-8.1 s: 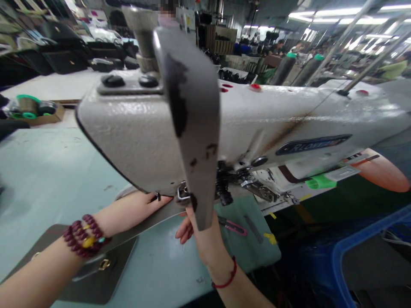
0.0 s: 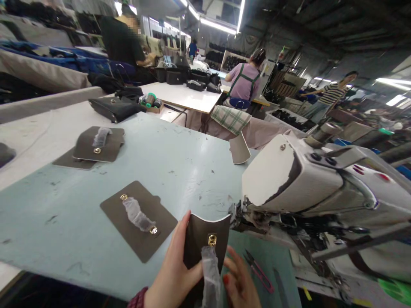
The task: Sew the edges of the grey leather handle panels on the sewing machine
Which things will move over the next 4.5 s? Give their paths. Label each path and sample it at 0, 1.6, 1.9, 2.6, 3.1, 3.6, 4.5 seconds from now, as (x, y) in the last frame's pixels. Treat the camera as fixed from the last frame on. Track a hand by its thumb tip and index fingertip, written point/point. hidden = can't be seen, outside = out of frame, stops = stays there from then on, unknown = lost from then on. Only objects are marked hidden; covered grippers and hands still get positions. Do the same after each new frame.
grey leather panel with wrapped handle: (207, 261) (210, 204) stops
grey leather panel with wrapped handle: (138, 219) outside outside (194, 284) (195, 291) (204, 226) (212, 203)

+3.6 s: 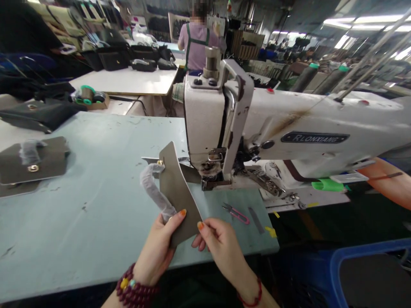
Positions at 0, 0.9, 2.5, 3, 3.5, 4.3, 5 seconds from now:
grey leather panel with wrapped handle: (177, 195) (179, 174) (177, 256) (179, 256) (164, 204) (192, 184) (190, 181)
left hand: (185, 211)/(182, 210) (187, 188)/(185, 186) unknown
right hand: (199, 222)/(196, 239) (195, 202)/(192, 217) (202, 292)/(202, 289) (202, 292)/(213, 290) (180, 229)/(179, 240) (200, 182)/(193, 197) (201, 185)/(195, 197)

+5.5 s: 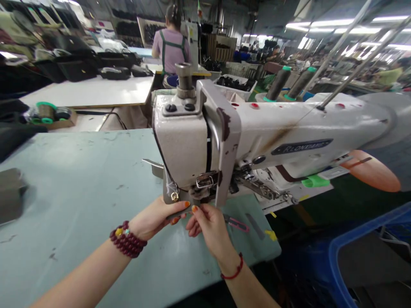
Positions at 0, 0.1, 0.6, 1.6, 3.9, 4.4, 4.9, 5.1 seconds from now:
grey leather panel with wrapped handle: (180, 198) (180, 197) (178, 195) (150, 185) (169, 216) (149, 220) (134, 225) (136, 223)
left hand: (189, 202)/(187, 208) (189, 202)/(187, 208) (189, 198)/(186, 203) (190, 201)/(190, 213) (161, 224)/(168, 228) (182, 217)/(187, 196) (187, 216)/(186, 199) (186, 211)/(185, 197)
right hand: (195, 203)/(189, 217) (195, 203)/(189, 217) (194, 198)/(186, 216) (194, 200)/(194, 218) (230, 220)/(227, 211) (196, 209)/(188, 220) (198, 207)/(193, 222) (198, 202)/(192, 220)

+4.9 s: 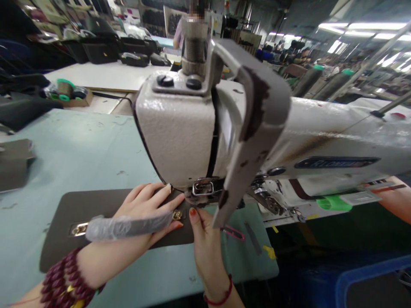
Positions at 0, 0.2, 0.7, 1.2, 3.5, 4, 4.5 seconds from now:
grey leather panel with wrapped handle: (119, 221) (121, 219) (129, 215) (139, 217) (158, 210) (154, 210) (147, 210)
left hand: (180, 218)/(182, 199) (179, 213)/(182, 196) (179, 216)/(179, 197) (171, 212)/(170, 205) (171, 199)/(169, 200) (183, 211)/(188, 221) (184, 205)/(179, 221)
right hand: (193, 210)/(185, 225) (195, 205)/(185, 223) (194, 205)/(187, 222) (201, 214)/(188, 225) (192, 196)/(188, 224) (192, 197)/(190, 223) (196, 205)/(189, 220)

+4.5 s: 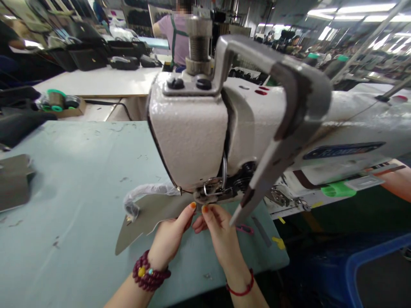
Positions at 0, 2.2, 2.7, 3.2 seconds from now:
grey leather panel with wrapped handle: (157, 214) (183, 212) (151, 246) (181, 263)
left hand: (192, 205)/(188, 221) (193, 222)/(196, 229) unknown
right hand: (204, 204)/(199, 219) (203, 210)/(191, 211) (190, 203)/(182, 214) (196, 205)/(195, 222)

